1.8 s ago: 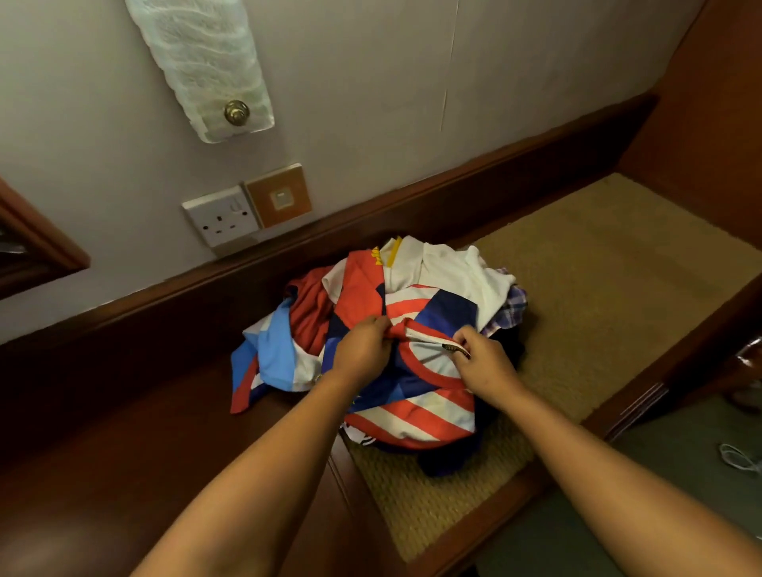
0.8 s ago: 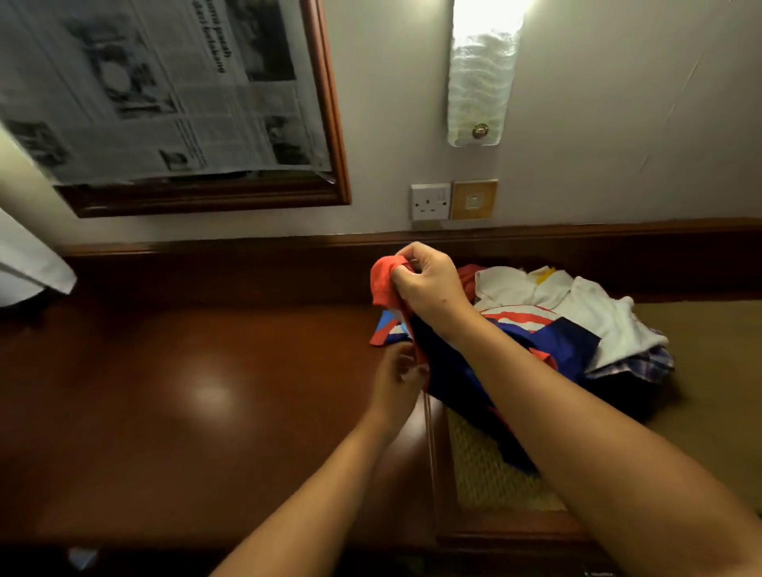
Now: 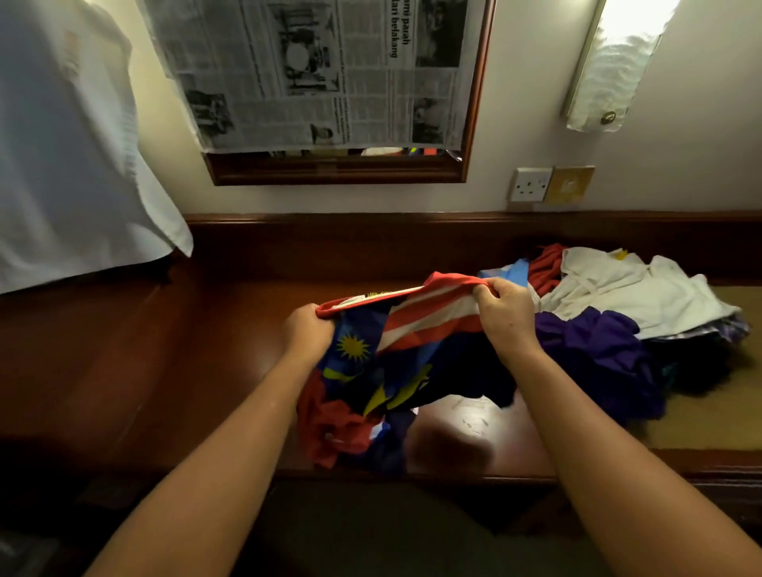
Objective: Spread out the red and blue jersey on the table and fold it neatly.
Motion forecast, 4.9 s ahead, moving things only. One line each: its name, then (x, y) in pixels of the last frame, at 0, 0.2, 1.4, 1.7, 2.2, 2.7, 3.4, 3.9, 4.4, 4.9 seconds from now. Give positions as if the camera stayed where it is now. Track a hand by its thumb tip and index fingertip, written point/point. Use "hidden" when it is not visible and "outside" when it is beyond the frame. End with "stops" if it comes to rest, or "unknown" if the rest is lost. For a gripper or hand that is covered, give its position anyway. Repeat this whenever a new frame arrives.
red and blue jersey: (399, 363) (419, 387) (343, 549) (320, 507) (310, 539) (319, 456) (365, 363) (361, 348) (368, 363) (368, 363)
left hand: (326, 316)/(327, 320) (342, 332)/(343, 331) (251, 368)/(257, 375) (231, 351)/(228, 368) (185, 386)/(200, 375) (225, 350)/(222, 363) (287, 282)/(285, 287) (317, 282)/(304, 273) (334, 312)/(325, 301) (342, 358)/(332, 344)
right hand: (477, 284)/(467, 289) (494, 308)/(486, 311) (489, 385)/(475, 374) (485, 373)/(470, 371) (450, 391)/(443, 395) (481, 354)/(469, 364) (454, 283)/(444, 283) (425, 283)/(434, 270) (398, 307)/(412, 299) (392, 353)/(405, 342)

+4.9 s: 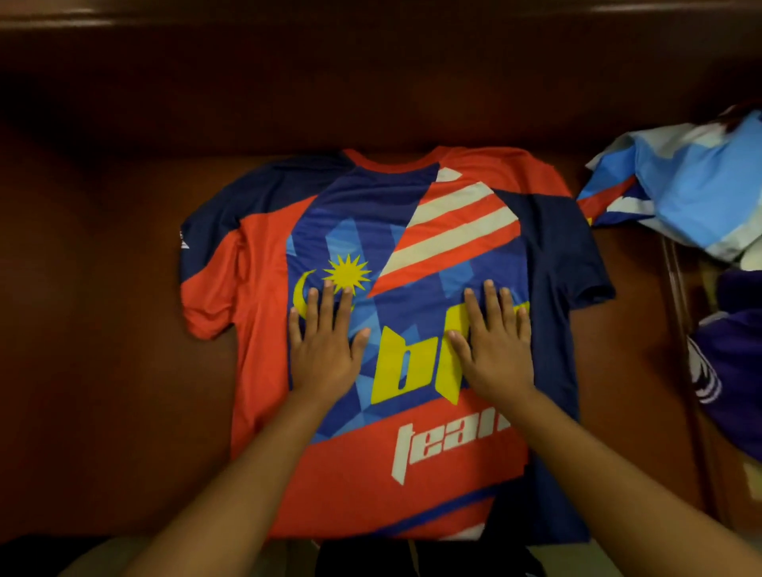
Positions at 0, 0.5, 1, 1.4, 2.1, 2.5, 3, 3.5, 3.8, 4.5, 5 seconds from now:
red and blue jersey: (405, 345) (405, 345) (391, 341) (361, 340) (365, 341) (380, 353) (404, 354) (416, 349) stops
left hand: (362, 331)/(341, 296) (258, 308)/(242, 297) (185, 318)/(136, 309) (123, 311)/(92, 283) (125, 277)/(109, 265) (265, 281)/(263, 252) (269, 216)/(278, 187) (294, 245)/(285, 216) (318, 244)/(302, 211) (268, 401)/(238, 375) (235, 514)/(223, 512)
right hand: (452, 328)/(470, 293) (362, 283)/(380, 255) (174, 244)/(173, 215) (191, 182)/(170, 156) (152, 180)/(139, 183) (276, 140)/(259, 144) (364, 232)/(390, 244) (433, 246)/(453, 232) (447, 252)/(474, 221) (318, 339)/(320, 305) (253, 385)/(267, 361)

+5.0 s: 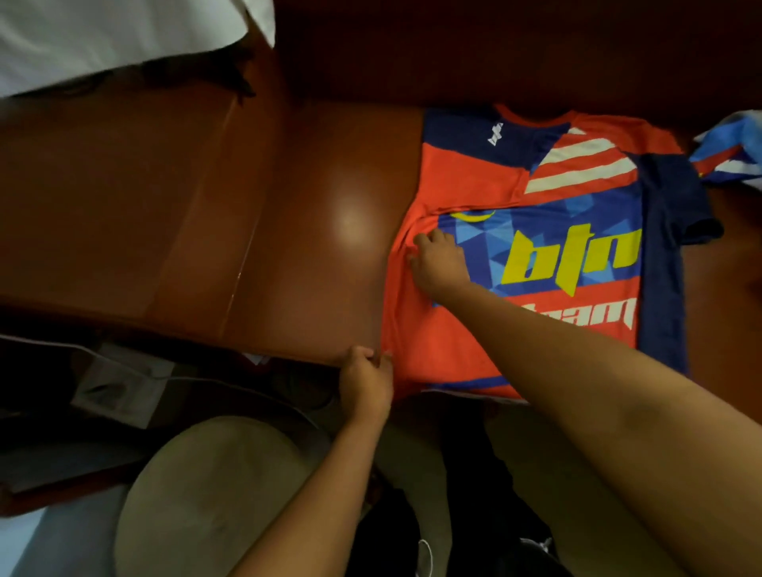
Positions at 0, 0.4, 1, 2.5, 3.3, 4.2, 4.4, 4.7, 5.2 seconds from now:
red and blue jersey: (542, 256) (539, 260) (556, 272) (547, 270) (547, 270) (552, 261) (565, 253) (570, 242) (543, 265)
left hand: (386, 352)/(372, 355) (398, 390)/(394, 400) (434, 440)/(438, 404) (438, 328)/(430, 287) (550, 244)/(542, 214) (636, 144)/(650, 134) (636, 129)/(637, 124) (585, 135)/(588, 132) (607, 148)/(602, 150)
right hand: (414, 256)/(421, 245) (387, 274)/(397, 267) (460, 288)/(460, 278) (473, 364)/(493, 330) (631, 232)/(645, 222) (728, 212)/(739, 198) (760, 201)/(750, 170) (672, 217)/(633, 211) (647, 222)/(647, 210)

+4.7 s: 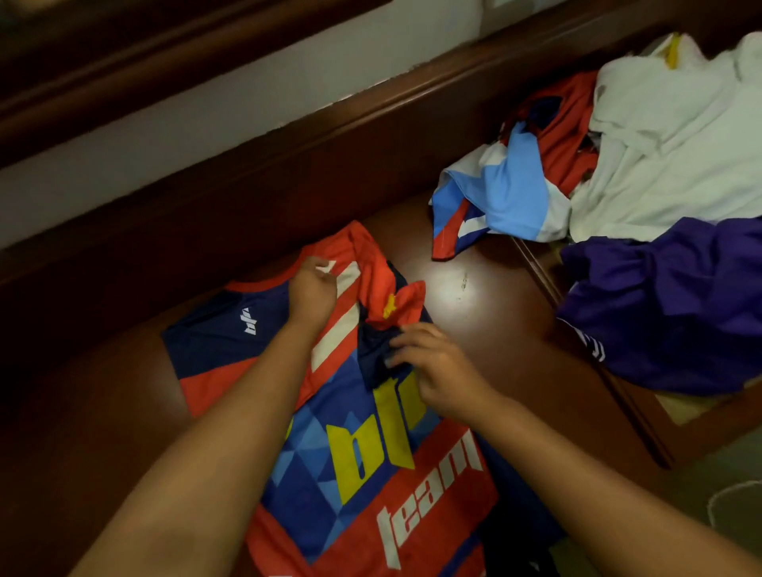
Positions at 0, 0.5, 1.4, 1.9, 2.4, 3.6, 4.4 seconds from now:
red and blue jersey: (363, 416) (365, 422) (358, 417) (352, 424) (348, 430) (351, 425) (374, 443)
left hand: (322, 276)/(325, 264) (346, 285)/(345, 285) (255, 341)/(257, 332) (273, 334)/(272, 326) (239, 341)/(238, 328) (329, 425)/(299, 401) (450, 416)/(460, 380)
right hand: (425, 370)/(394, 368) (427, 329)/(423, 308) (356, 275)/(349, 261) (366, 352)/(364, 344) (358, 404)/(324, 381) (396, 385)/(394, 346) (556, 542)/(561, 522)

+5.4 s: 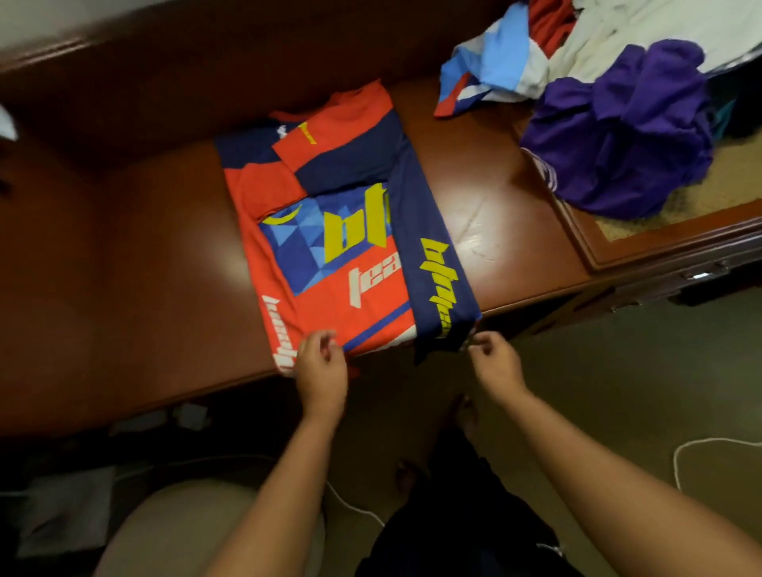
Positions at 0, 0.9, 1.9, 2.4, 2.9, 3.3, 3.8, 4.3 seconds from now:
red and blue jersey: (348, 232) (345, 250) (349, 280) (323, 257) (332, 217) (339, 219) stops
left hand: (330, 344)/(334, 334) (312, 388)/(300, 376) (305, 425)/(305, 421) (269, 366)/(272, 367) (250, 248)/(250, 258) (277, 270)/(268, 273) (252, 255)/(245, 257) (254, 266)/(250, 266)
right hand: (471, 350)/(472, 343) (460, 364)/(460, 356) (488, 396)/(476, 386) (465, 310)/(476, 269) (426, 194)/(439, 188) (411, 218)/(411, 192) (417, 184)/(419, 161) (400, 208)/(400, 180)

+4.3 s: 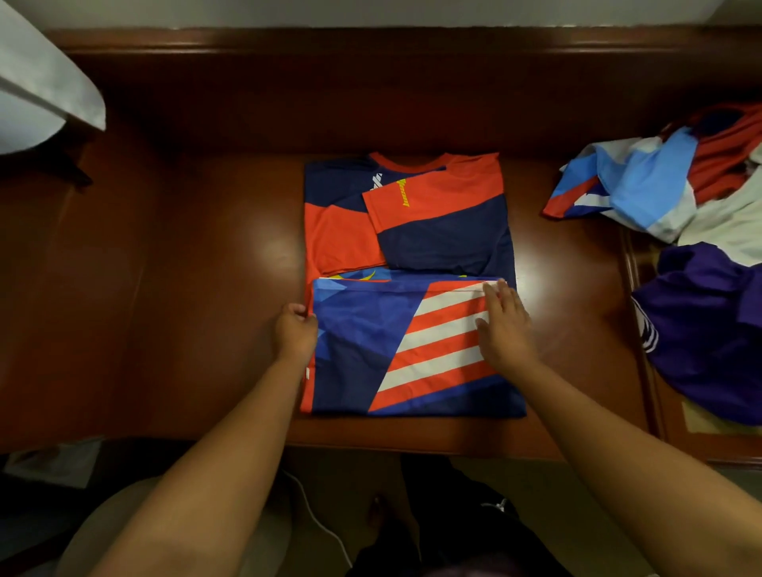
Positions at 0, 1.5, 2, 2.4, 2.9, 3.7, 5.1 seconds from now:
red and blue jersey: (408, 285) (408, 314) (411, 270) (407, 249) (409, 243) (403, 240) (396, 238)
left hand: (310, 320)/(305, 315) (270, 351)/(282, 332) (280, 256)/(287, 252) (295, 204)/(302, 203) (307, 189)/(315, 191) (363, 220)/(350, 198) (454, 230)/(459, 227)
right hand: (479, 315)/(488, 283) (556, 341)/(543, 331) (537, 245)/(527, 243) (523, 201)/(516, 200) (505, 194)/(501, 196) (450, 210)/(474, 193) (481, 248)/(477, 220)

